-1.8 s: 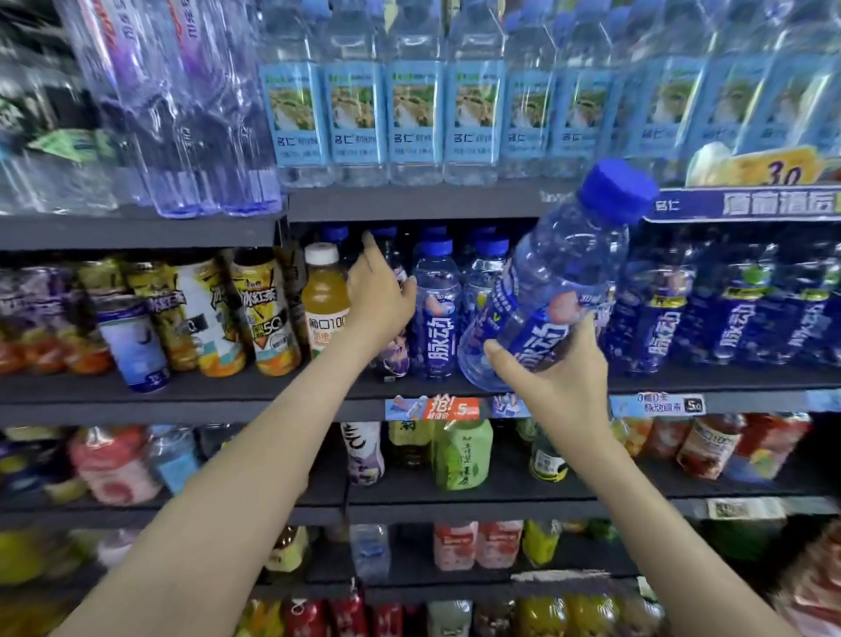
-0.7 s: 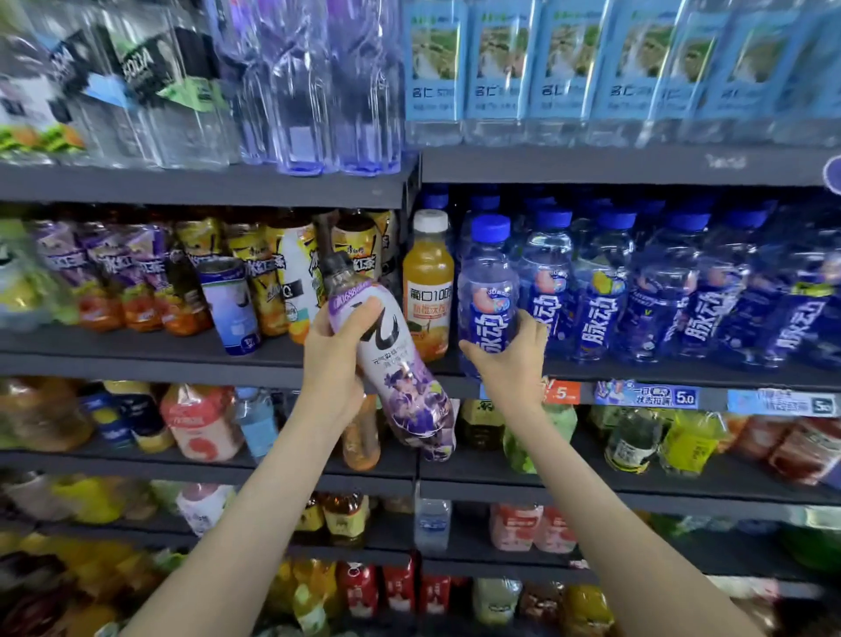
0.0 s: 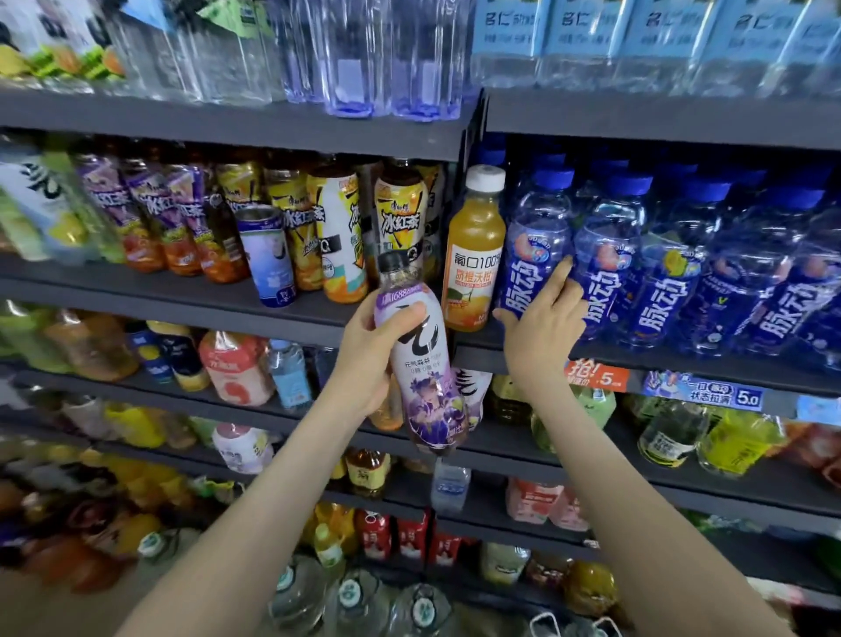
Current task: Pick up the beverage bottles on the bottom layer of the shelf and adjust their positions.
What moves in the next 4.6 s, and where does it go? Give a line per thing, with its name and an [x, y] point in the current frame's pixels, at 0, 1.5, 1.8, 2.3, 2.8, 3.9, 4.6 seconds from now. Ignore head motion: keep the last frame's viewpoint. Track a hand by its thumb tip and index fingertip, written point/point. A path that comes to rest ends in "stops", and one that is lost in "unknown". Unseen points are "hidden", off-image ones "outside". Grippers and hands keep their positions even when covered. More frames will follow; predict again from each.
purple grape sparkling water bottle: [420, 357] outside outside outside outside outside outside
left hand: [432, 315]/[417, 291] outside outside outside outside outside outside
right hand: [498, 307]/[575, 261] outside outside outside outside outside outside

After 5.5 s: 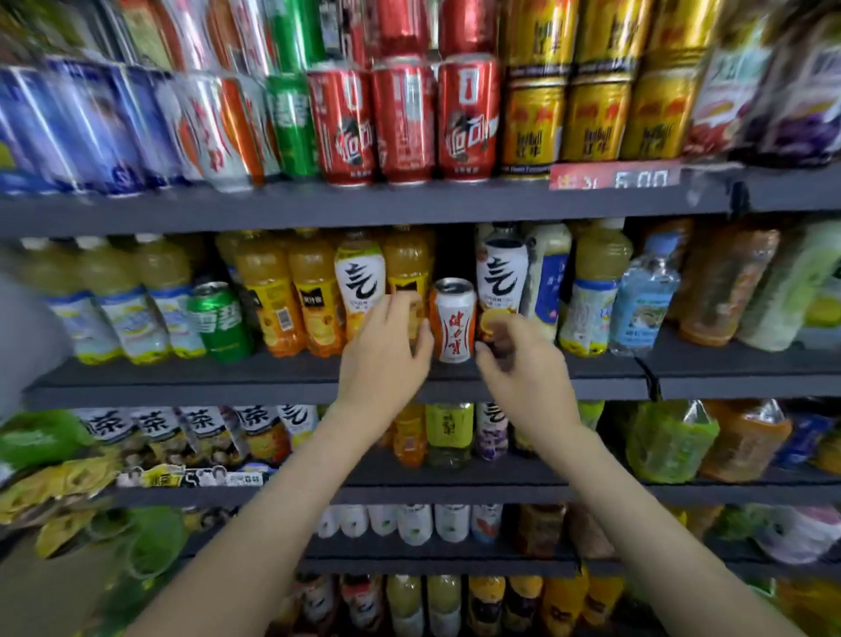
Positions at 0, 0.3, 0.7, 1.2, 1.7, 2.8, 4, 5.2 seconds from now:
left hand: [426, 317]/[418, 297] [388, 234]/[378, 208] [501, 222]/[490, 190] [836, 214]/[802, 188] outside outside outside outside
right hand: [477, 343]/[484, 323] [464, 246]/[474, 219] [551, 241]/[558, 210] [838, 238]/[839, 221] outside outside outside outside

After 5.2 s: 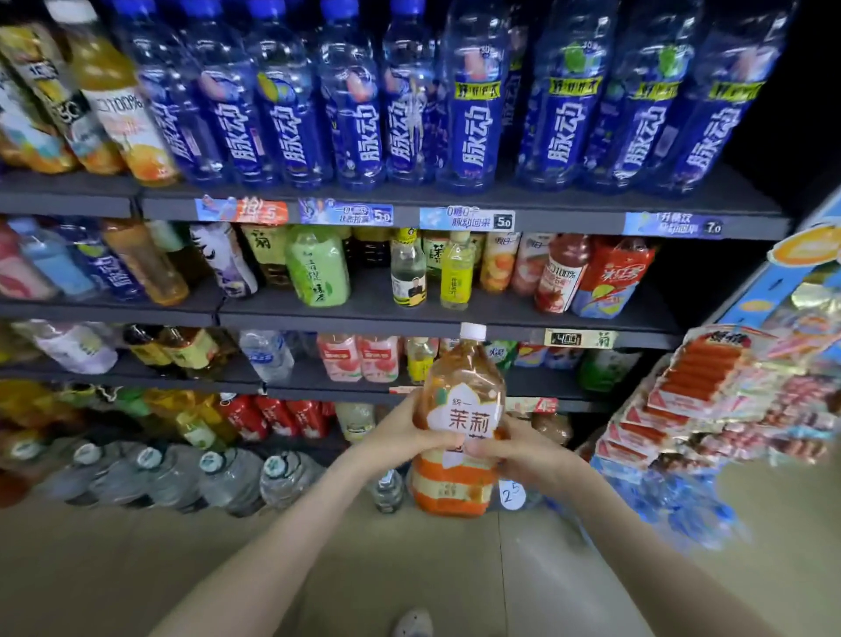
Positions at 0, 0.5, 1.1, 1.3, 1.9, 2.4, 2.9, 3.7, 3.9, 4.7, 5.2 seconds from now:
large jasmine honey tea bottle: [459, 427] [468, 398] [461, 363] [460, 351] [457, 341] [457, 356] [447, 361] hidden hidden hidden hidden
left hand: [465, 438]/[454, 396] [439, 416]/[435, 385] [451, 382]/[442, 359] [455, 376]/[438, 351] [453, 373]/[432, 355] [439, 388]/[443, 358] [378, 445]/[373, 446] outside outside outside outside
right hand: [460, 449]/[454, 426] [456, 418]/[476, 396] [455, 381]/[465, 362] [455, 373]/[460, 357] [459, 365]/[467, 343] [459, 378]/[476, 357] [396, 436]/[403, 431] outside outside outside outside

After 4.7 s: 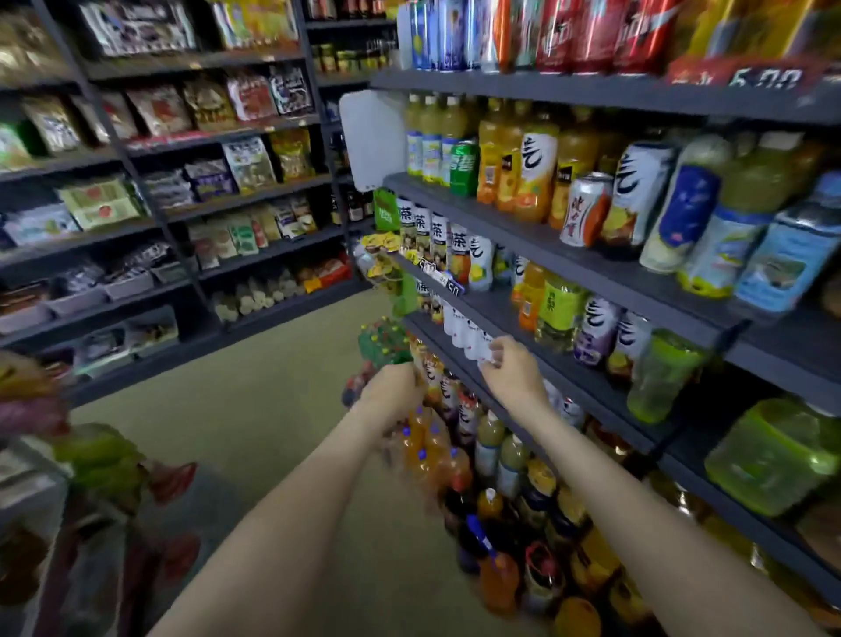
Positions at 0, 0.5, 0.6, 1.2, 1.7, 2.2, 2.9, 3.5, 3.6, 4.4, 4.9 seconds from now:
green Sprite can: [464, 168] [464, 168] [464, 168] [464, 160] [432, 158] [421, 70] [519, 30] stops
white and orange Jianlibao can: [586, 210] [586, 210] [586, 210] [586, 210] [586, 210] [586, 210] [586, 210] [586, 210] [586, 210] [588, 203] [491, 155]
left hand: [419, 385]/[412, 388] [392, 198]/[393, 190] [402, 177]/[403, 155] [462, 158]/[465, 138] [431, 149]/[423, 138] [396, 92]/[413, 65] [493, 53]/[493, 20] [466, 74]/[465, 45] [466, 105]/[470, 82] [503, 198]/[513, 191] [476, 124]/[493, 162]
right hand: [484, 360]/[488, 348] [433, 181]/[446, 165] [427, 171]/[440, 151] [451, 185]/[463, 174] [429, 164]/[432, 190] [394, 66]/[427, 55] [497, 60]/[533, 9] [482, 85]/[494, 59] [491, 118]/[507, 99] [559, 209]/[594, 222] [497, 174]/[520, 138]

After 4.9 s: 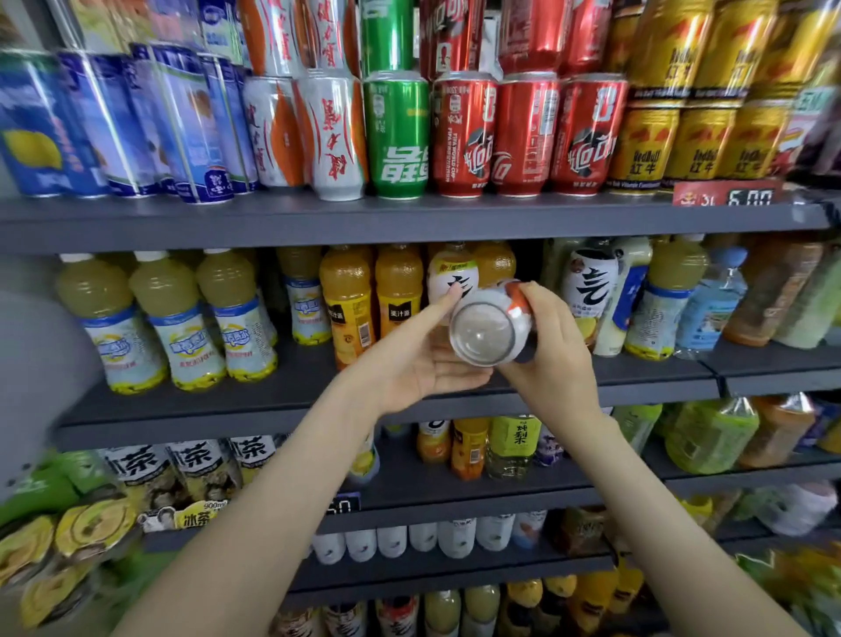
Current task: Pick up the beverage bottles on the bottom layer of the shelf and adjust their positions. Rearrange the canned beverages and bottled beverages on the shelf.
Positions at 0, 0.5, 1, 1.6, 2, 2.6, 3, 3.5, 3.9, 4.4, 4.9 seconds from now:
white and orange Jianlibao can: [491, 323] [266, 154] [269, 131] [269, 157] stops
orange sparkling water bottle with white label: [452, 276] [452, 276] [452, 276] [449, 301] [457, 314] [549, 457] [534, 462] [543, 475] [477, 444] [470, 427] [471, 441]
Minute Maid orange juice bottle: [469, 448] [469, 448] [469, 448] [469, 448] [469, 448] [469, 448] [469, 434] [466, 423] [387, 473] [381, 477] [404, 481]
left hand: [465, 289]/[483, 329] [305, 172]/[253, 130] [306, 153]/[229, 107] [320, 313]/[311, 283] [341, 423]/[345, 399] [454, 469]/[446, 443] [473, 462]/[448, 441] [484, 461]/[448, 439] [434, 510]/[402, 487] [415, 524]/[389, 496] [435, 535]/[413, 499]
right hand: [490, 342]/[522, 288] [406, 205]/[419, 125] [417, 217]/[431, 185] [421, 330]/[469, 310] [429, 336]/[471, 324] [514, 479]/[541, 461] [505, 482]/[529, 466] [507, 493]/[528, 481] [458, 465]/[491, 445] [453, 445]/[484, 428] [414, 522]/[418, 480]

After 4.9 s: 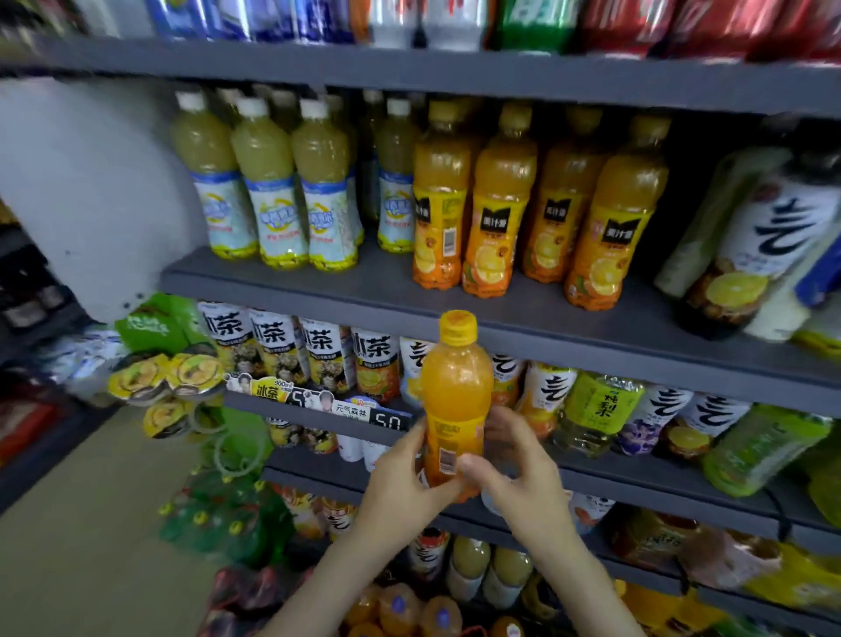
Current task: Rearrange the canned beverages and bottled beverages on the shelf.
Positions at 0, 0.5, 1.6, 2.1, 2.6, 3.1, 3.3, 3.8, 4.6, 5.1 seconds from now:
Minute Maid orange juice bottle: [456, 405] [551, 257] [543, 225] stops
dark cola sparkling water bottle with white label: [762, 243] [762, 243] [757, 248] [730, 240] outside outside outside outside outside outside
light green drink bottle with white cap: [762, 448] [762, 448] [762, 448] [762, 448] [762, 448] [795, 423] [791, 423] [728, 483] [730, 510] [798, 527]
left hand: [476, 472]/[462, 427] [463, 302]/[447, 216] [569, 326]/[566, 279] [663, 377]/[660, 335] [800, 511]/[779, 466] [833, 445]/[771, 389] [826, 443]/[771, 398] [782, 501]/[718, 453] [779, 498]/[745, 450] outside/[805, 455]
right hand: [456, 448]/[472, 409] [499, 287]/[532, 282] [723, 293]/[808, 284] [728, 258]/[793, 246] outside outside outside [820, 492]/outside [765, 506]/[748, 483] [798, 529]/[801, 491]

